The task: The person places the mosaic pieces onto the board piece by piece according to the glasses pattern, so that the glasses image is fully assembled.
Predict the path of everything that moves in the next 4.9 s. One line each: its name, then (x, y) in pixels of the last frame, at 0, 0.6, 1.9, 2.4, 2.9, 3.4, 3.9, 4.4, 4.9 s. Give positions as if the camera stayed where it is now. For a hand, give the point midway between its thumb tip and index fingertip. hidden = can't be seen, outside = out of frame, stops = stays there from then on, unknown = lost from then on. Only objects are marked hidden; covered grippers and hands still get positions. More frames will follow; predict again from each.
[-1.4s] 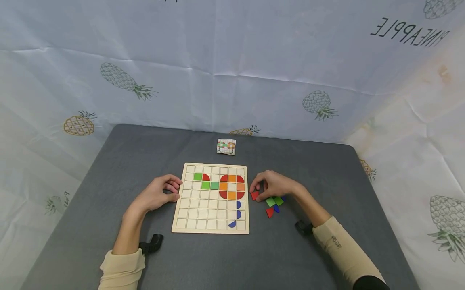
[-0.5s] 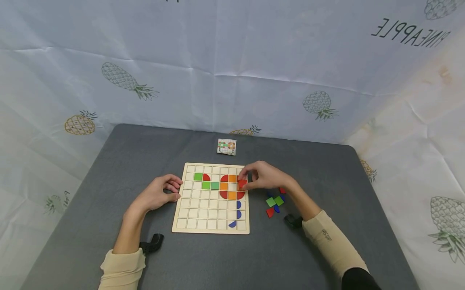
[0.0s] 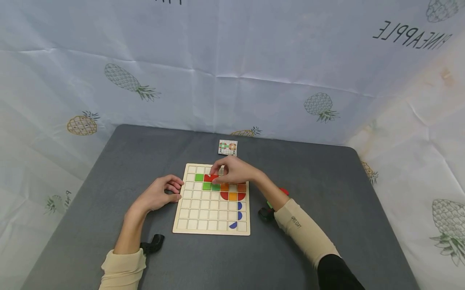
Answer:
red quarter-circle piece: (214, 178) (198, 175) (190, 177) stops
right hand: (212, 181) (196, 178) (189, 177) (187, 179) (188, 175) (211, 172) (255, 188) (274, 205) (273, 203)

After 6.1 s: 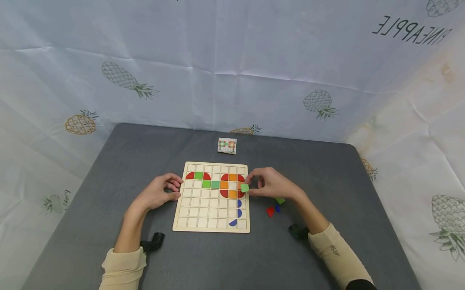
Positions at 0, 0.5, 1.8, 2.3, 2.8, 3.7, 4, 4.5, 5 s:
green square piece: (245, 188) (208, 183) (187, 183) stops
right hand: (246, 191) (209, 186) (184, 186) (187, 185) (200, 186) (275, 190) (283, 191) stops

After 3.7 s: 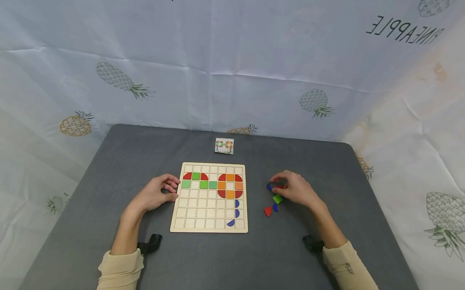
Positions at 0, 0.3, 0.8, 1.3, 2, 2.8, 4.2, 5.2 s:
red quarter-circle piece: (280, 188) (280, 187) (281, 185) (281, 186) (274, 191) (274, 189) (199, 186) (186, 194)
right hand: (273, 189) (280, 190) (282, 189) (282, 190) (276, 186) (275, 192) (198, 189) (181, 198)

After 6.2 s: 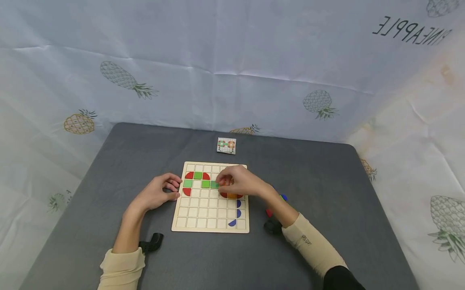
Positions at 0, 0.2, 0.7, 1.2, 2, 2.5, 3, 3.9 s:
green square piece: hidden hidden hidden (281, 200) (277, 197) (249, 192) (211, 192) (196, 193)
right hand: (217, 189) (233, 191) (267, 201) (283, 205) (279, 201) (249, 196) (211, 196) (196, 195)

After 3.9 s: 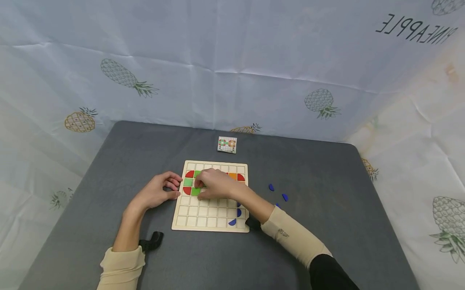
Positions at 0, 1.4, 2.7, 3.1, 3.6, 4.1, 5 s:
red quarter-circle piece: hidden (270, 211) (248, 197) (221, 190) (205, 192) stops
right hand: (196, 194) (269, 215) (245, 201) (217, 196) (201, 196) (203, 195) (244, 187)

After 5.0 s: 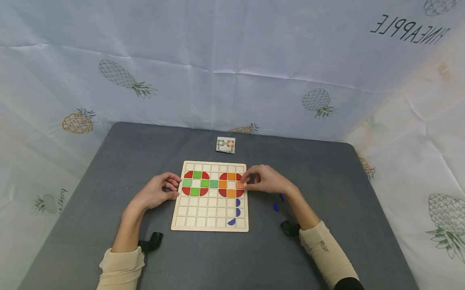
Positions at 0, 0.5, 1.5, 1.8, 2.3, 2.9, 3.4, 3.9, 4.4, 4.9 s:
blue semicircle piece: (270, 186) (270, 186) (270, 188) (270, 187) (251, 185) (205, 194) (185, 201) stops
right hand: (243, 187) (271, 189) (272, 190) (272, 189) (252, 187) (203, 198) (184, 203) (182, 202) (182, 207) (185, 205)

